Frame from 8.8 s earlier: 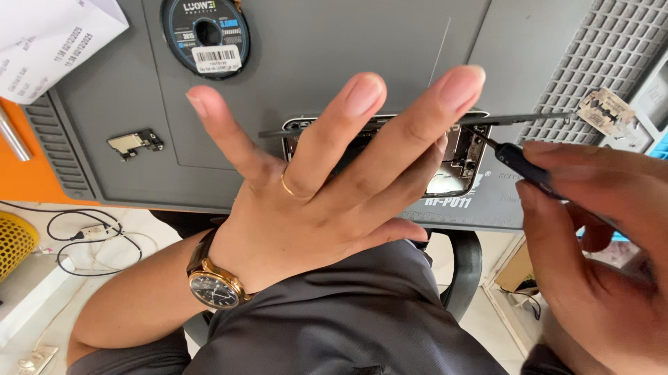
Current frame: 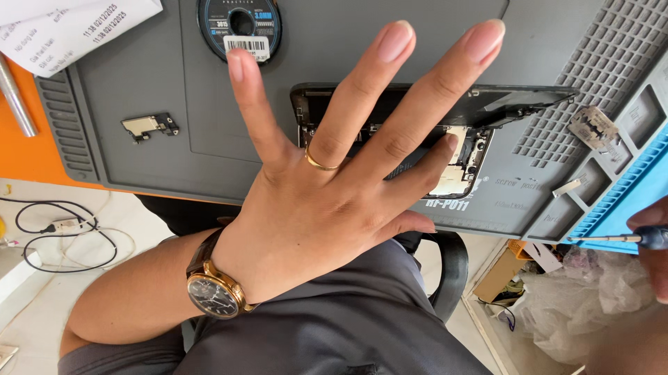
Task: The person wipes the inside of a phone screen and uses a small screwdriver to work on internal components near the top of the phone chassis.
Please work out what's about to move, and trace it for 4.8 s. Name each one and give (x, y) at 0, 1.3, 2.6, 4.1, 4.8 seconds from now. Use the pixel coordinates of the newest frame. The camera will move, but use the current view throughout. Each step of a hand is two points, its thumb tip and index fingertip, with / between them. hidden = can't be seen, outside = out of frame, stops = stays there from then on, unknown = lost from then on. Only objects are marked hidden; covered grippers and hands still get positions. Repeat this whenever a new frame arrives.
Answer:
dark blue precision screwdriver: (647, 237) (539, 259) (542, 231) (501, 249) (475, 249)
opened smartphone with black screen: (395, 130) (386, 144) (391, 138) (384, 130) (383, 130)
left hand: (448, 128)/(410, 138) (494, 118)/(492, 80) (461, 90)/(507, 46) (452, 92)/(494, 39) (447, 92)/(491, 38)
right hand: (637, 217)/(662, 251) (566, 260)/(516, 251) (573, 248)/(560, 218) (506, 239)/(517, 238) (464, 245)/(486, 244)

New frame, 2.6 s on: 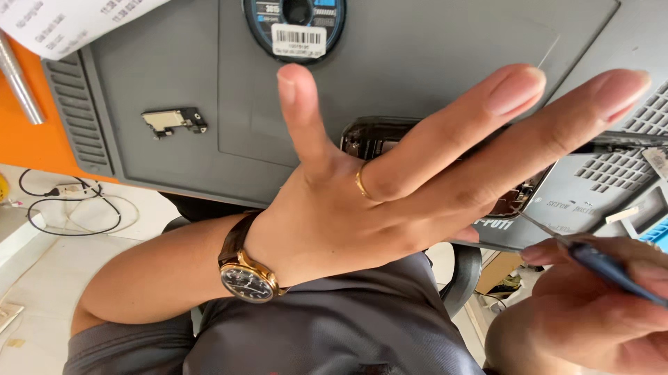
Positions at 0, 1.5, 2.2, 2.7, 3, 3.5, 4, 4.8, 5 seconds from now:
dark blue precision screwdriver: (607, 271) (572, 295) (536, 287) (536, 283) (537, 274) (534, 275) stops
opened smartphone with black screen: (459, 161) (453, 151) (452, 152) (455, 149) stops
left hand: (554, 116)/(642, 78) (547, 119)/(625, 67) (542, 120)/(618, 64) (568, 117)/(648, 54) (563, 117)/(641, 55) (565, 120)/(644, 52) (556, 123)/(636, 50) (556, 127)/(632, 50) (553, 127)/(627, 51)
right hand: (650, 298)/(628, 258) (579, 285)/(594, 286) (522, 281)/(549, 283) (528, 283)/(553, 288) (528, 282)/(553, 276) (527, 279)/(549, 274) (524, 281)/(544, 272) (523, 281)/(544, 277) (521, 279)/(544, 280)

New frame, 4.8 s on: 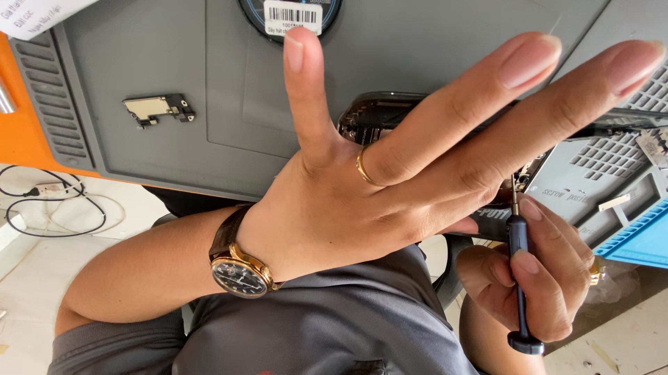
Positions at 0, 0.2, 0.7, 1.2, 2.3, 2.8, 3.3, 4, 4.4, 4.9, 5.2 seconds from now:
dark blue precision screwdriver: (519, 265) (519, 265) (519, 261) (519, 262) (598, 248) (597, 236) (595, 224) (662, 277) (663, 273) outside (655, 283)
opened smartphone with black screen: (447, 138) (447, 138) (446, 136) (446, 137) (450, 143) (444, 146) (443, 153) (526, 159) (531, 152) stops
left hand: (542, 114)/(616, 36) (539, 114)/(612, 36) (535, 116)/(610, 35) (532, 119)/(605, 33) (522, 145)/(603, 47) (535, 145)/(619, 40) (516, 160)/(598, 57) (569, 269)/(589, 153) (564, 252)/(580, 152) (578, 249)/(578, 148) (580, 247)/(583, 146)
right hand: (510, 269)/(530, 264) (509, 267)/(531, 267) (508, 267)/(531, 262) (507, 266)/(531, 263) (573, 263)/(592, 231) unknown

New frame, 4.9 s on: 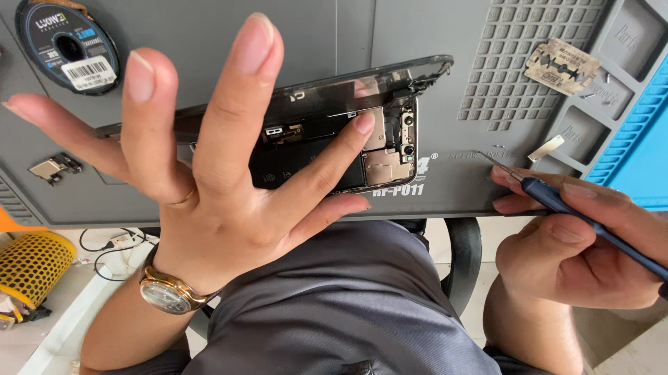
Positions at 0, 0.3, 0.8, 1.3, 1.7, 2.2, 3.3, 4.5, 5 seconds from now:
dark blue precision screwdriver: (579, 217) (565, 234) (515, 239) (507, 240) (497, 238) (519, 252) (448, 222) (524, 110) (547, 136)
opened smartphone with black screen: (303, 127) (302, 126) (303, 126) (295, 126) (291, 128) (285, 129) (235, 133) (163, 185) (171, 179)
left hand: (375, 217)/(378, 109) (374, 214)/(375, 107) (380, 213)/(374, 102) (372, 210)/(373, 104) (371, 187)/(364, 101) (360, 216)/(361, 113) (290, 228)/(329, 172) (156, 190)/(220, 209) (158, 189)/(233, 203)
right hand: (576, 215)/(588, 193) (554, 225)/(580, 201) (507, 234)/(525, 223) (501, 237)/(519, 234) (486, 239)/(502, 238) (521, 236)/(536, 243) (394, 197)/(442, 181) (498, 163)/(502, 156) unknown

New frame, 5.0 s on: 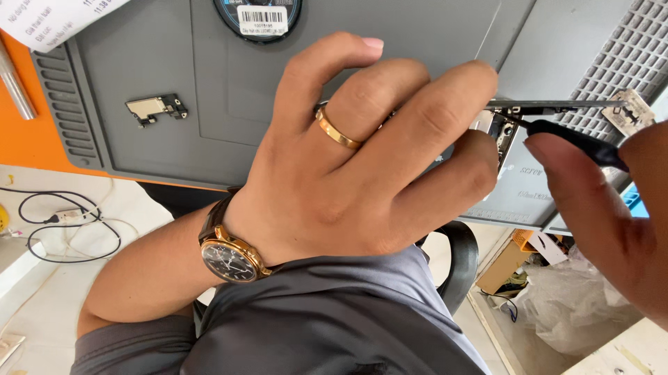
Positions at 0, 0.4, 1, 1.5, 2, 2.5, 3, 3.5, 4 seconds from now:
dark blue precision screwdriver: (603, 164) (623, 186) (660, 224) (663, 227) (567, 251) (567, 248) (639, 251) (579, 241) (563, 241)
opened smartphone with black screen: (412, 125) (431, 134) (453, 127) (435, 129) (442, 129) (453, 127) (456, 131) (434, 131) (424, 130)
left hand: (429, 128)/(454, 158) (445, 130)/(452, 158) (475, 184)/(462, 139) (461, 208)/(446, 149) (477, 194)/(458, 157) (491, 186)/(465, 157) (496, 194)/(484, 157) (462, 188)/(475, 151) (449, 173)/(502, 125)

